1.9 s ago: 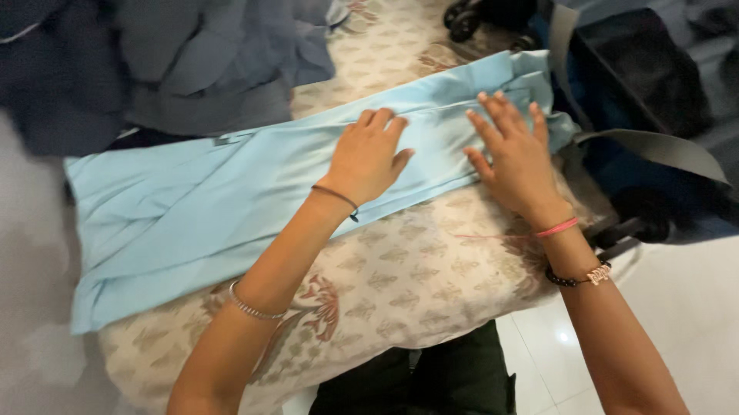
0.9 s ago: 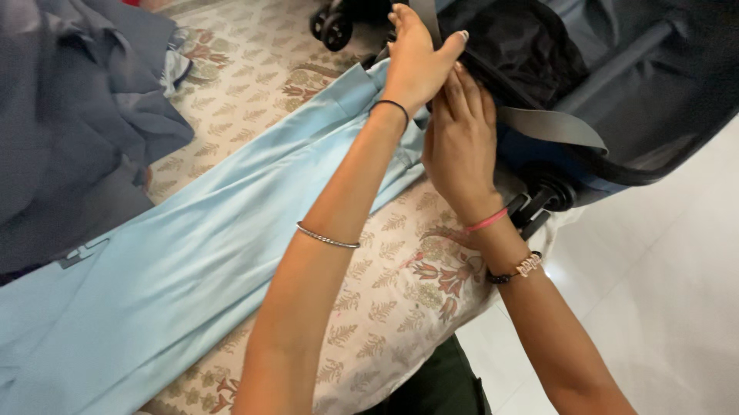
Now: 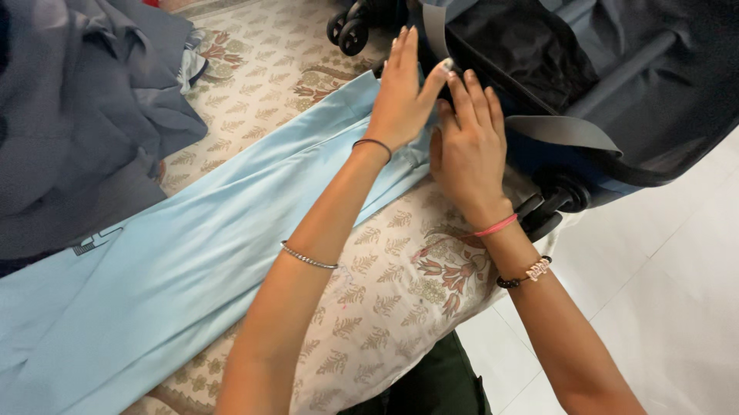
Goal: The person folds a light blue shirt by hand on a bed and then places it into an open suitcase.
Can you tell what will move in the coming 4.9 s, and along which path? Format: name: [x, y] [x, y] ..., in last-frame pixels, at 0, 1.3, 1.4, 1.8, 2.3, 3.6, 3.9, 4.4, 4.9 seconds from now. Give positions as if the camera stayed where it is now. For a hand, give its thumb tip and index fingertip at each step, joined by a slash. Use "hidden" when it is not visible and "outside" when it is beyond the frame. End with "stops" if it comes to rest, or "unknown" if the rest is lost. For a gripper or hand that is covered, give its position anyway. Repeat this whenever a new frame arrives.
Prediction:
open blue wheeled suitcase: [560, 75] [527, 39] [523, 41] [524, 46] [565, 44] [556, 55] stops
left hand: [444, 69]/[409, 28] [352, 55]/[347, 11] [346, 52]/[346, 9] [368, 73]/[346, 16] [446, 138]/[451, 80] [406, 143]/[405, 102] [376, 148]/[361, 113] [385, 156]/[361, 115] [376, 161]/[355, 108]
right hand: [438, 130]/[443, 101] outside outside outside [480, 73]/[497, 23] [422, 112]/[418, 73] [383, 147]/[385, 109] [388, 128]/[397, 101] [363, 143]/[360, 110]

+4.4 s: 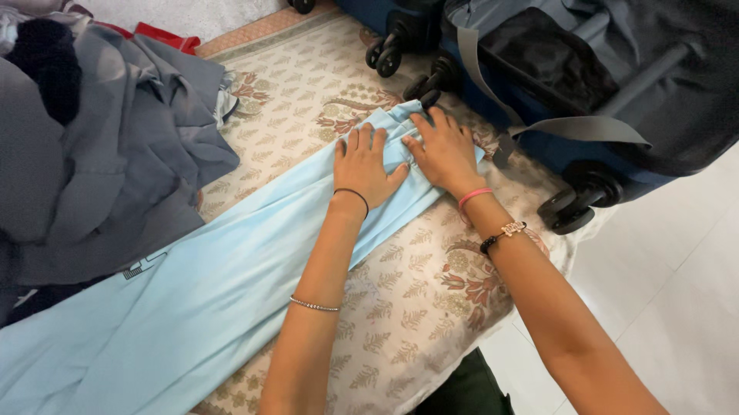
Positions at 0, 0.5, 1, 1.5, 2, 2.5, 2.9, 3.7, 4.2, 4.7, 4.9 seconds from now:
light blue shirt: [225, 271] [225, 271] [225, 271] [240, 270] [236, 275] [199, 302] [168, 312] [189, 269] [186, 275] [174, 289] [175, 288]
left hand: [405, 169]/[381, 131] [396, 174]/[375, 125] [371, 206]/[338, 163] [370, 207]/[338, 166] [370, 207]/[338, 166] [234, 180]/[281, 160] [83, 269]/[152, 216] [6, 331]/[45, 304] outside/[1, 345] outside [12, 372]/outside
right hand: [406, 142]/[414, 117] [383, 157]/[379, 127] [420, 130]/[437, 109] [415, 146]/[443, 134] [415, 131]/[411, 119] [289, 186]/[278, 149] [180, 254]/[174, 227] [258, 233]/[250, 213] [249, 248]/[247, 228] [239, 232]/[247, 220] [233, 227]/[238, 229]

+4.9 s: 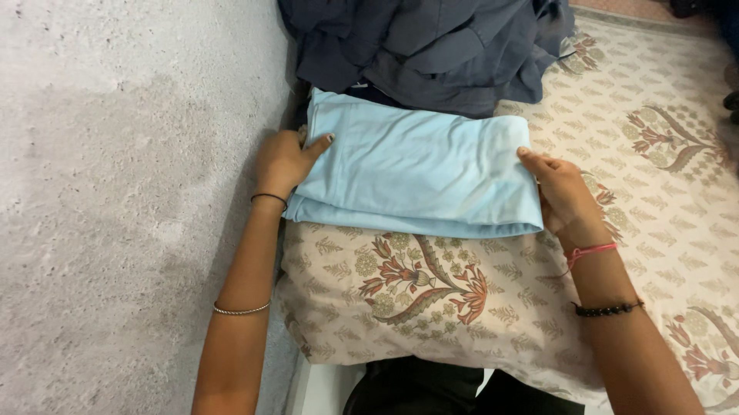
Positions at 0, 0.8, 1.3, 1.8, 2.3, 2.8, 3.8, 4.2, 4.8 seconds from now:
light blue shirt: [416, 168] [512, 168] [577, 191] [551, 201] [557, 200] [557, 189] [565, 185] stops
left hand: [331, 143]/[302, 156] [385, 155]/[388, 141] [431, 140]/[429, 131] [468, 112]/[445, 111] [466, 103]/[457, 103] [493, 108]/[477, 110] [517, 214]/[516, 187] [489, 207]/[495, 190] [478, 212]/[477, 204]
right hand: [522, 153]/[511, 159] [640, 145]/[633, 123] [711, 184]/[705, 168] [679, 138]/[683, 159] [690, 135]/[704, 152] [677, 136]/[688, 132] [664, 157]/[674, 141] [564, 220]/[579, 202] [658, 241]/[654, 228]

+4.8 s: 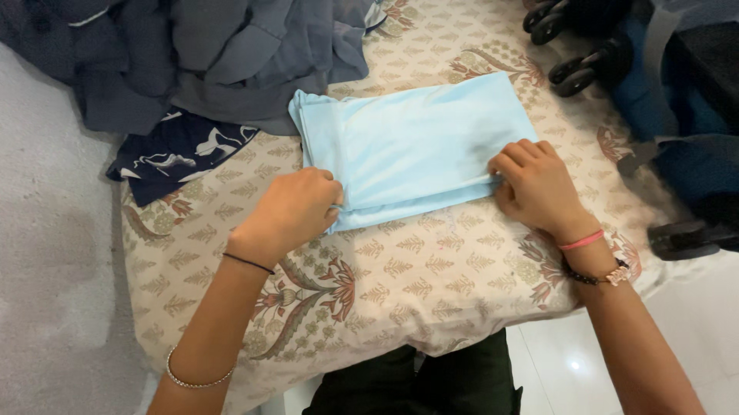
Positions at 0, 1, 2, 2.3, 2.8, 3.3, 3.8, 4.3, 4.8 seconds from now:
left hand: [337, 212]/[334, 204] [436, 156]/[412, 110] [439, 166]/[425, 110] [464, 188]/[483, 157] [462, 186]/[485, 163] [492, 122]/[505, 106] [492, 116]/[503, 91] [492, 116]/[492, 79] [405, 146]/[385, 106]
right hand: [504, 183]/[496, 174] [532, 146]/[524, 142] [505, 73]/[496, 82] [504, 83]/[496, 82] [520, 86]/[509, 74] [548, 167]/[547, 151] [549, 177]/[544, 170] [533, 136]/[540, 131] [454, 118]/[458, 91]

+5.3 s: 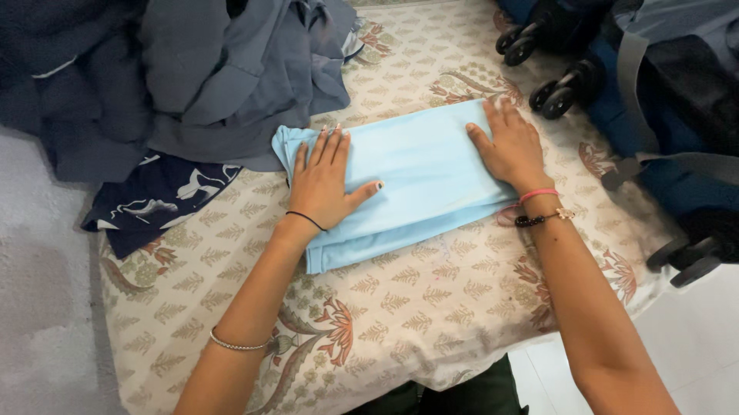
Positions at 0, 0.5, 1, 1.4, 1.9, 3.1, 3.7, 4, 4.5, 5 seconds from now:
light blue shirt: [398, 181] [398, 181] [398, 181] [398, 181] [398, 181] [356, 183] [355, 184] [345, 187] stops
left hand: [379, 185]/[343, 132] [366, 240]/[352, 147] [396, 209]/[375, 144] [379, 171]/[350, 139] [396, 165]/[371, 132] [299, 127]/[321, 113] [296, 148]/[280, 127] [283, 149]/[264, 120] [339, 164]/[315, 131] [349, 211]/[307, 138]
right hand: [471, 126]/[488, 99] [434, 185]/[438, 138] [429, 172]/[435, 132] [423, 147]/[424, 121] [481, 143]/[512, 114] [343, 161]/[343, 109] [299, 216]/[289, 169] [330, 175]/[321, 143] [343, 170]/[338, 138] [343, 173]/[341, 140]

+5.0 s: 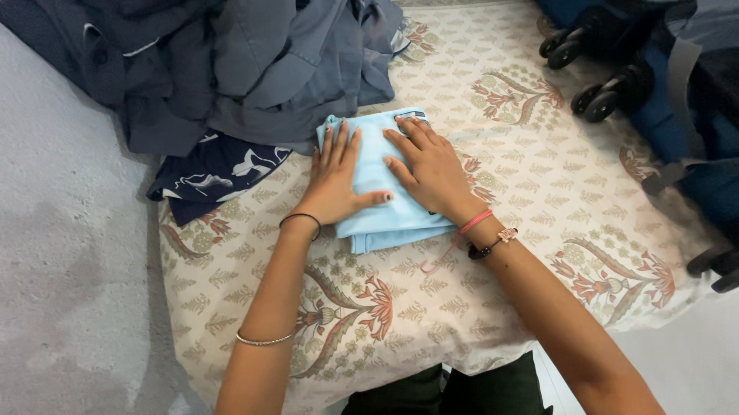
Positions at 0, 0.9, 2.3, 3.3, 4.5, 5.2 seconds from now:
light blue shirt: [387, 180] [392, 179] [421, 135] [416, 154] stops
left hand: [388, 199]/[353, 128] [367, 252]/[358, 147] [348, 146]/[354, 153] [361, 185]/[349, 196] [424, 121]/[428, 109] [468, 181]/[472, 149]
right hand: [388, 161]/[387, 130] [408, 164]/[428, 127] [412, 163]/[387, 133] [492, 194]/[482, 178] [473, 116]/[469, 116] [482, 96]/[475, 97]

